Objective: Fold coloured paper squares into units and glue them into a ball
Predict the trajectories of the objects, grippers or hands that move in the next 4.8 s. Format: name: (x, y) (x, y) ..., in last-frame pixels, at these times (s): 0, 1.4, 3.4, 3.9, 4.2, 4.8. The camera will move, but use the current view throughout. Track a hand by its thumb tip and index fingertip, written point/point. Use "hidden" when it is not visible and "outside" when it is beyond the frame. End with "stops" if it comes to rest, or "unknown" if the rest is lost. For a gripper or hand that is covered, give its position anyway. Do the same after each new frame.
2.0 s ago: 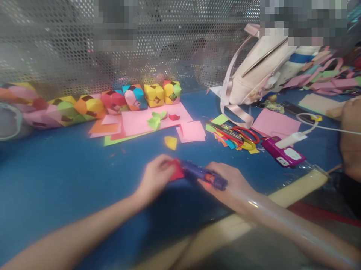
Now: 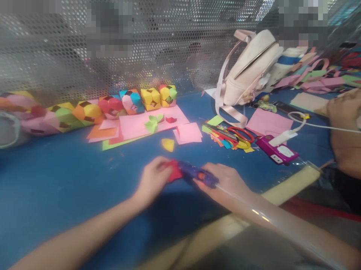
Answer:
red folded paper unit: (174, 172) (180, 184) (172, 172) (171, 172) (171, 172) (169, 167)
blue hot glue gun: (198, 175) (212, 158) stops
left hand: (172, 168)/(172, 167) (176, 176)/(176, 177) (168, 168)/(166, 166) (169, 165)/(167, 164) (168, 165)/(169, 167) (166, 161)/(166, 164)
right hand: (199, 179)/(202, 179) (182, 177)/(181, 176) (175, 164)/(170, 167) (177, 164)/(174, 169) (177, 163)/(173, 166) (197, 195)/(191, 196)

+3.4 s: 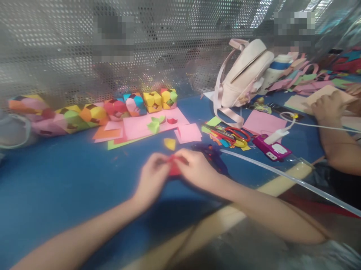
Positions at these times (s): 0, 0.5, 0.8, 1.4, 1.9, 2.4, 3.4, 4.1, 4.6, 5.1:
blue hot glue gun: (211, 154) (211, 154) (211, 154) (211, 154) (209, 152) (195, 170) stops
right hand: (177, 160)/(172, 163) (179, 159)/(175, 164) (178, 159)/(175, 161) (198, 186)/(192, 188) (207, 155)/(205, 155) (196, 175)/(197, 174) stops

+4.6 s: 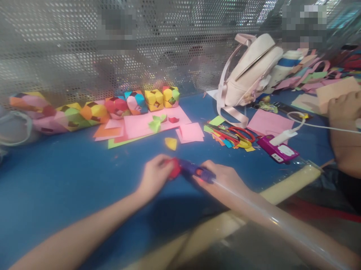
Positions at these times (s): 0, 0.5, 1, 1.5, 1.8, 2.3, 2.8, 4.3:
blue hot glue gun: (197, 171) (196, 173) (201, 170) (199, 169) (200, 169) (199, 170) (201, 167) (217, 154)
right hand: (198, 176)/(202, 176) (197, 177)/(201, 176) (198, 175)/(202, 175) (197, 174)/(201, 176) (197, 173)/(201, 176) (197, 175)/(202, 176) (199, 172)/(203, 173) (180, 166)/(179, 165)

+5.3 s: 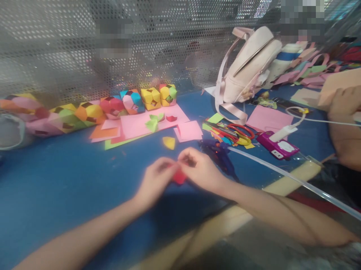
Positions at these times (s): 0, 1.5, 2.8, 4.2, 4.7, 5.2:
blue hot glue gun: (216, 152) (216, 152) (216, 152) (60, 173) (34, 172) (33, 171)
right hand: (180, 164)/(179, 164) (180, 162)/(179, 168) (229, 185)/(225, 189) (46, 187)/(65, 191) (13, 194)/(33, 196) (18, 194)/(35, 198)

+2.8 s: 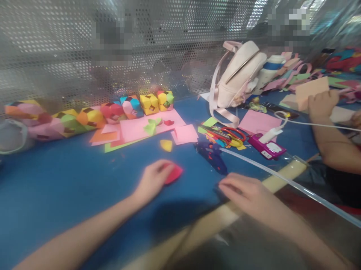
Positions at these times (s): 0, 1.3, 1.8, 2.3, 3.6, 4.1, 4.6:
red folded paper unit: (173, 174) hidden hidden hidden (177, 167) (182, 162) (179, 159)
blue hot glue gun: (210, 154) (64, 173) (40, 173) stops
right hand: (221, 183)/(219, 187) (49, 188)/(67, 192) (16, 196)/(35, 198) (21, 196)/(37, 199) (180, 156)/(179, 159) (186, 151)/(186, 156) (185, 150)/(182, 152)

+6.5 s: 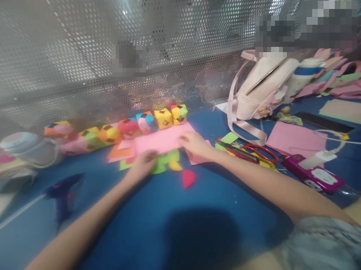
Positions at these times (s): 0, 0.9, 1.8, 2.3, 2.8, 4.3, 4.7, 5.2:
red folded paper unit: (188, 178) (188, 178) (188, 178) (188, 178) (188, 178) (158, 171) stops
red folded paper unit: hidden (185, 148) (176, 165) stops
left hand: (155, 159)/(158, 154) (158, 162)/(155, 154) (246, 263)/(244, 268) (225, 244)/(252, 262) (234, 241)/(247, 248) (172, 187)/(177, 187) (165, 175)/(172, 171) (159, 156)/(159, 160)
right hand: (179, 141)/(177, 142) (187, 150)/(186, 152) (198, 173)/(193, 174) (198, 179)/(195, 179) (200, 177)/(197, 176) (206, 161)/(202, 156) (204, 161)/(200, 157) (175, 153)/(178, 156)

